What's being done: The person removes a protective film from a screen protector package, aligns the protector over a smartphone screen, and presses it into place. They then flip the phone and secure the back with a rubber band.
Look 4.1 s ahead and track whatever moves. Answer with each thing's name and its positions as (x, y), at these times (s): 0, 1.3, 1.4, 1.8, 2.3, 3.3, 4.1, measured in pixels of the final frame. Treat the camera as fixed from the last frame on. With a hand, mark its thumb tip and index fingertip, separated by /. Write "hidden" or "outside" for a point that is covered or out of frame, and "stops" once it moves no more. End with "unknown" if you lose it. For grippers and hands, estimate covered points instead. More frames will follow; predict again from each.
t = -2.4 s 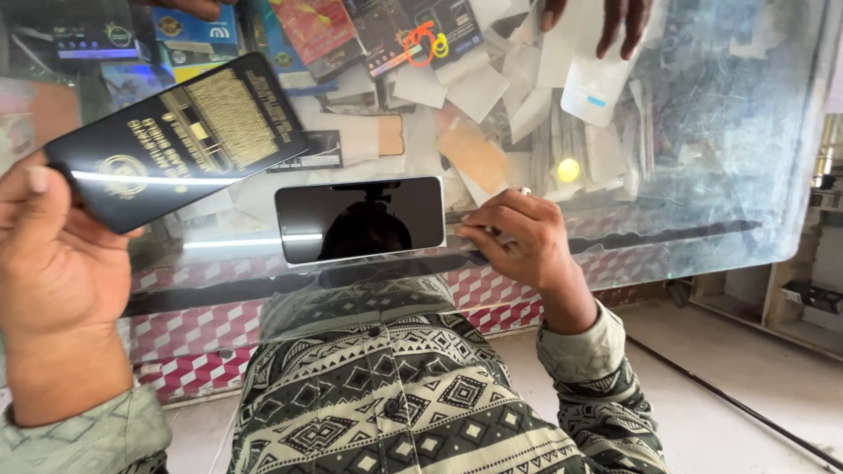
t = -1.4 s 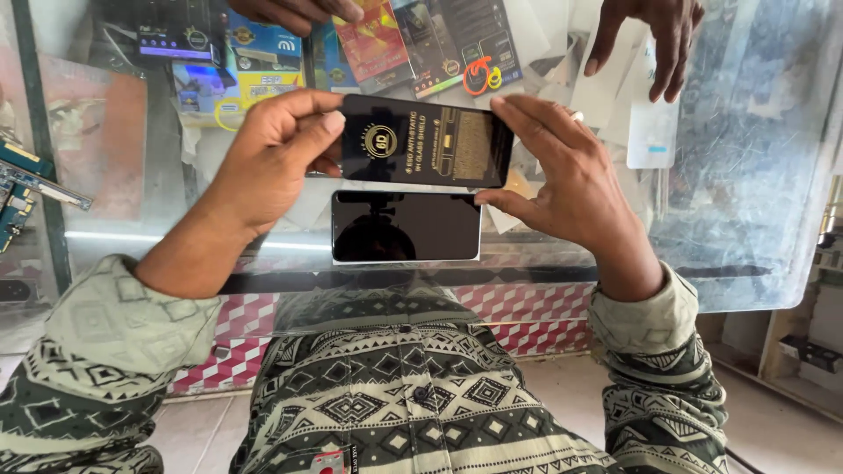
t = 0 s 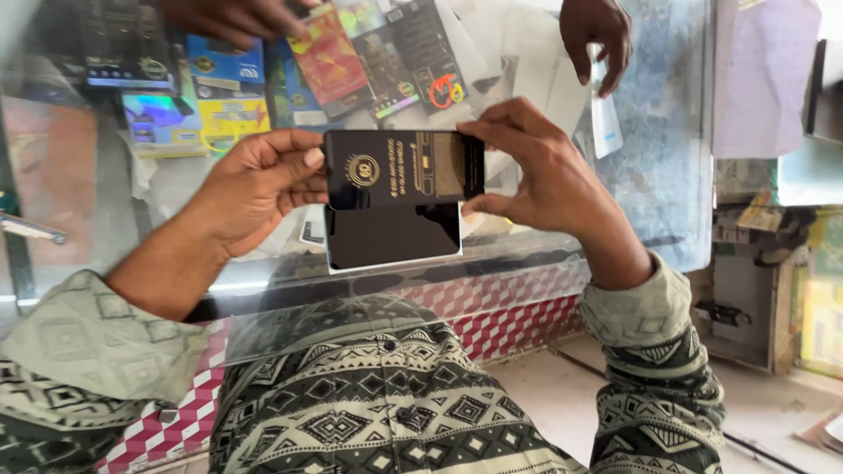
glass screen protector: (404, 167) (416, 177) (415, 178) (416, 180) (415, 177) (405, 145) (406, 159)
black backing film with gold print: (404, 167) (416, 177) (415, 178) (416, 180) (415, 177) (405, 145) (406, 159)
left hand: (310, 151)/(325, 144) (331, 170)/(339, 161) (331, 173)/(341, 165) (335, 178)/(347, 165) (339, 161)/(352, 149) (325, 126)/(333, 116) (331, 123)/(345, 119)
right hand: (465, 212)/(464, 123) (473, 212)/(470, 125) (475, 213)/(470, 127) (476, 211)/(470, 130) (470, 211)/(471, 124) (477, 229)/(506, 150) (475, 215)/(514, 140)

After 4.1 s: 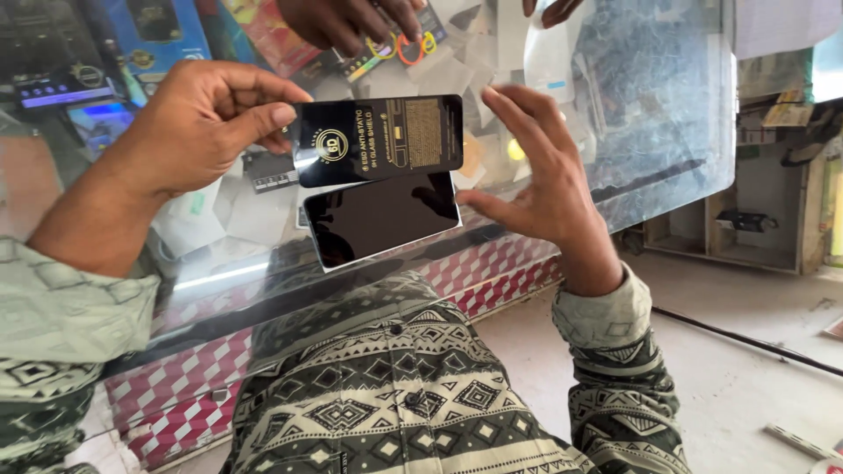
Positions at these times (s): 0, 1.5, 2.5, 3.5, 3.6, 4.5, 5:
glass screen protector: (377, 138) (390, 160) (378, 189) (368, 200) (362, 209) (390, 227) (390, 223)
black backing film with gold print: (377, 138) (389, 160) (398, 178) (373, 87) (371, 91) (340, 63) (312, 77)
left hand: (286, 113)/(301, 105) (300, 143)/(314, 125) (339, 147)/(351, 148) (314, 72)/(328, 72) (307, 63)/(313, 67) (250, 62)/(256, 35) (276, 190)/(287, 147)
right hand: (459, 193)/(490, 102) (454, 194)/(445, 100) (452, 209)/(417, 121) (439, 213)/(406, 144) (445, 222)/(413, 150) (447, 252)/(432, 178) (448, 250)/(433, 175)

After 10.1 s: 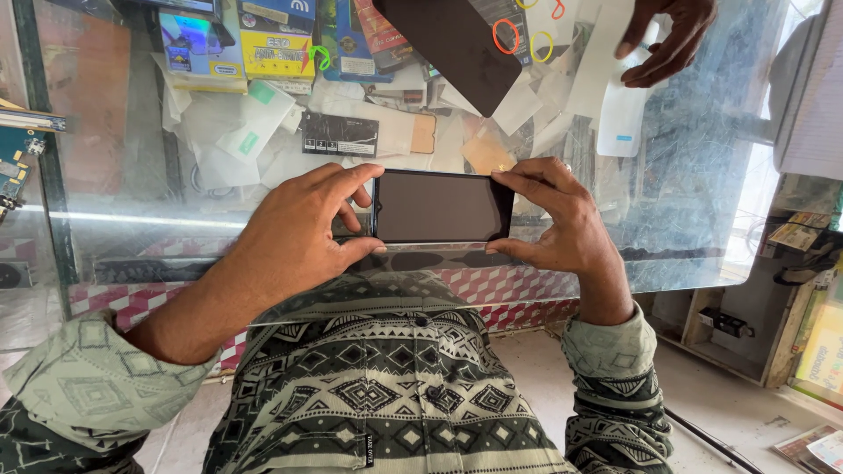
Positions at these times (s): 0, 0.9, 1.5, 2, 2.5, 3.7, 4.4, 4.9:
left hand: (377, 251)/(380, 171) (373, 250)/(379, 169) (374, 250)/(380, 169) (381, 229)/(376, 169) (378, 229)/(374, 170) (374, 229)/(365, 168) (361, 222)/(359, 163) (389, 263)/(395, 174)
right hand: (488, 252)/(499, 175) (487, 253)/(499, 174) (487, 253)/(499, 175) (488, 253)/(498, 177) (482, 251)/(494, 172) (498, 249)/(497, 168) (550, 224)/(569, 165) (518, 235)/(503, 206)

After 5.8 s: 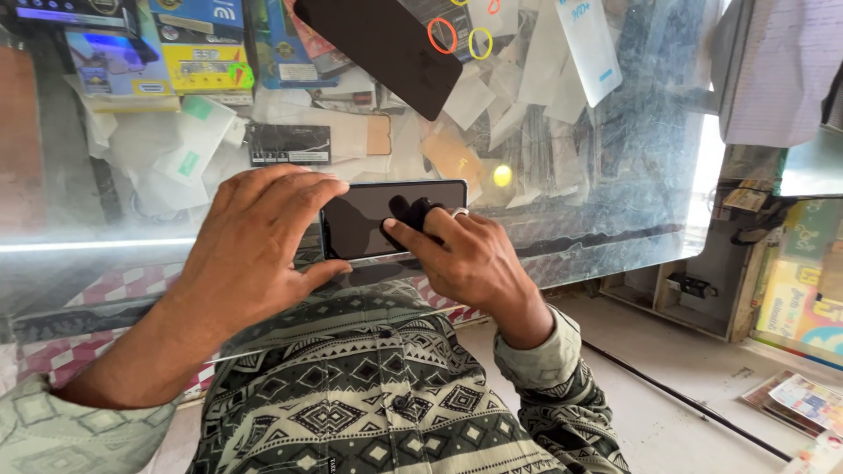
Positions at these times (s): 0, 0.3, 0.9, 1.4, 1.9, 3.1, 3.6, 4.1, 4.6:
left hand: (344, 273)/(339, 184) (342, 271)/(334, 194) (337, 276)/(330, 197) (335, 272)/(327, 208) (332, 278)/(323, 217) (337, 275)/(331, 207) (342, 273)/(334, 202) (340, 277)/(331, 207) (335, 278)/(331, 213)
right hand: (430, 241)/(391, 222) (463, 234)/(432, 218) (482, 231)/(460, 215) (479, 224)/(464, 212) (481, 210)/(467, 196) (468, 267)/(460, 253) (484, 228)/(476, 213) (482, 215)/(471, 201) (492, 205)/(473, 194)

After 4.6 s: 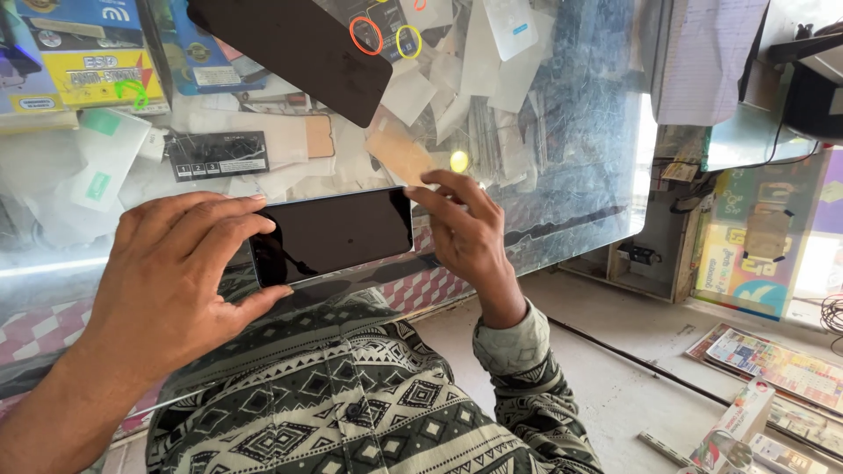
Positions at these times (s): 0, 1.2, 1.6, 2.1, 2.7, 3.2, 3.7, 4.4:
smartphone with blue edges: (332, 237) (332, 237) (332, 237) (341, 239) (202, 201) (213, 221) (143, 189) (235, 213)
glass screen protector: (332, 237) (332, 237) (332, 237) (341, 239) (202, 201) (213, 221) (143, 189) (235, 213)
orange rubber band: (365, 36) (365, 36) (365, 36) (365, 36) (365, 36) (370, 30) (313, 404) (292, 102)
left hand: (276, 296)/(259, 229) (279, 296)/(260, 224) (282, 303)/(269, 212) (283, 304)/(259, 215) (238, 243)/(264, 235) (216, 267)/(201, 198) (133, 243)/(135, 182) (229, 274)/(206, 220)
right hand: (436, 201)/(413, 192) (431, 222)/(415, 218) (424, 218)/(393, 196) (371, 283)/(367, 191) (351, 219)/(354, 164) (389, 67)/(379, 53) (337, 420)/(324, 428) (300, 208)/(268, 81)

